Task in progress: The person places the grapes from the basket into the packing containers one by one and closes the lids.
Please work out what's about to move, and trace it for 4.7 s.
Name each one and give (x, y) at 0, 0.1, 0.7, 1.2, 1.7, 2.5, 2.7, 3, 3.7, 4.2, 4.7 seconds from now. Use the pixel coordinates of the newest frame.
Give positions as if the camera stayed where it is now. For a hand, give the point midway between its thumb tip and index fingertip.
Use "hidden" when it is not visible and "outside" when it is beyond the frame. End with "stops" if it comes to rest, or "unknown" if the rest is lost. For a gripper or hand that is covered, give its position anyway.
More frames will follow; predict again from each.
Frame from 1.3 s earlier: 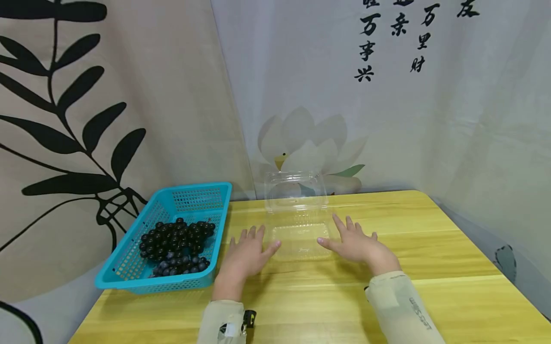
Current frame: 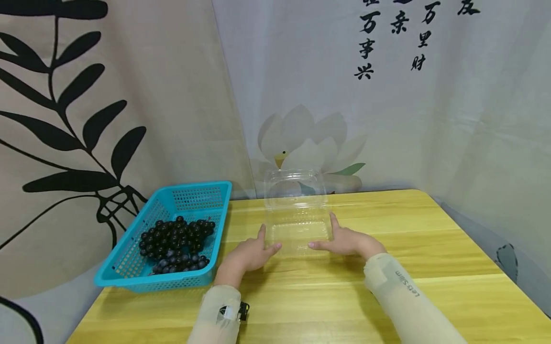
large bunch of glossy black grapes: (175, 236) (175, 236) (175, 236) (175, 236) (175, 236) (175, 236) (175, 236) (189, 236) stops
left hand: (267, 233) (267, 233) (267, 234) (273, 237) (242, 213) (180, 215) (176, 218) (172, 224) (176, 231) (175, 233) (168, 230)

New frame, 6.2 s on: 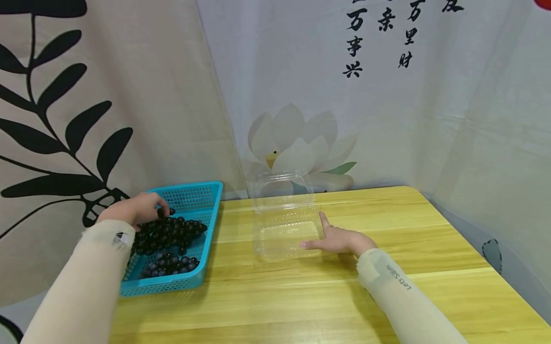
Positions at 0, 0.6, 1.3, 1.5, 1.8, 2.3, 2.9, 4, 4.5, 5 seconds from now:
large bunch of glossy black grapes: (168, 233) (161, 228) (157, 223) (156, 222) (155, 220) (153, 217) (154, 211) (168, 195) (187, 190) (205, 190)
left hand: (154, 215) (152, 209) (150, 204) (149, 202) (148, 199) (147, 196) (148, 189) (165, 173) (184, 167) (198, 167)

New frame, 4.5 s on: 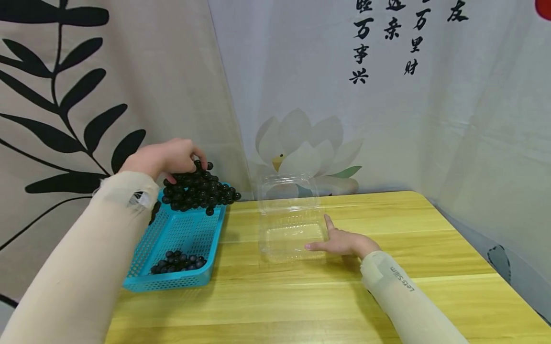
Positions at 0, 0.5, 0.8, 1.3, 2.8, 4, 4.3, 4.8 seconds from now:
large bunch of glossy black grapes: (197, 189) (214, 190) (228, 191) (247, 192) (286, 212) (295, 229) (297, 232) (301, 230)
left hand: (195, 167) (208, 168) (219, 169) (236, 172) (277, 193) (286, 209) (289, 217) (293, 224)

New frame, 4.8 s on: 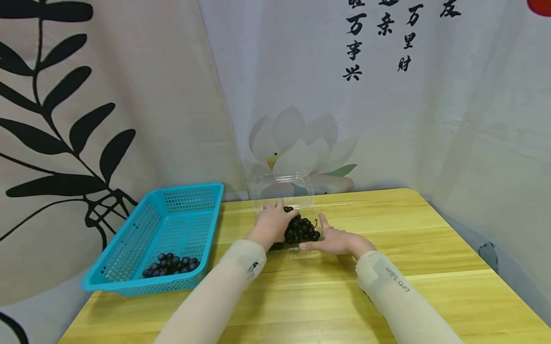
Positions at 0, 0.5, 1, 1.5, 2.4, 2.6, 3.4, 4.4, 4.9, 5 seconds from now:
large bunch of glossy black grapes: (296, 229) (292, 223) (296, 211) (296, 217) (298, 216) (297, 218) (296, 226) (284, 223) stops
left hand: (288, 224) (284, 219) (285, 209) (284, 211) (285, 213) (288, 214) (291, 219) (262, 202) (230, 201) (224, 204)

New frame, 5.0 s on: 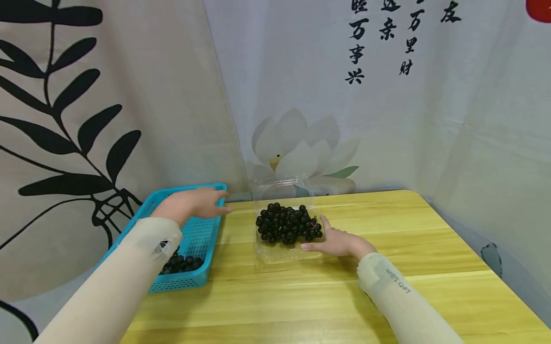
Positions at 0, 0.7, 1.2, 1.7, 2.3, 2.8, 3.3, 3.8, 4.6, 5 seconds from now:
small bunch of dusky purple grapes: (179, 264) (179, 264) (179, 264) (180, 263) (179, 264) (178, 265) (178, 265) (176, 266) (169, 249) (172, 237)
left hand: (228, 204) (180, 244) (178, 258) (176, 262) (175, 260) (177, 260) (171, 262) (167, 261) (163, 238) (169, 228)

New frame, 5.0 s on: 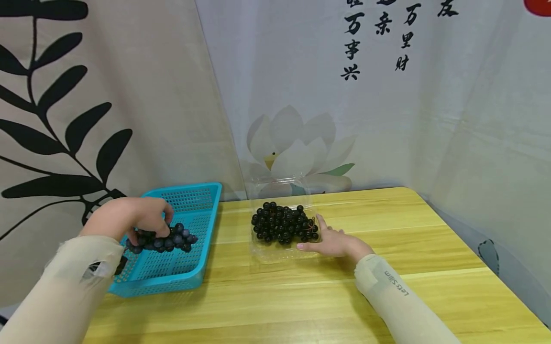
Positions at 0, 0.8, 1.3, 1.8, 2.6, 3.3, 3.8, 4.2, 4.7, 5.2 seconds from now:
small bunch of dusky purple grapes: (164, 241) (189, 215) (223, 209) (255, 211) (283, 217) (293, 220) (295, 224) (295, 227) (295, 232) (293, 236)
left hand: (162, 230) (187, 206) (218, 202) (244, 206) (277, 207) (288, 209) (290, 214) (290, 218) (290, 224) (288, 229)

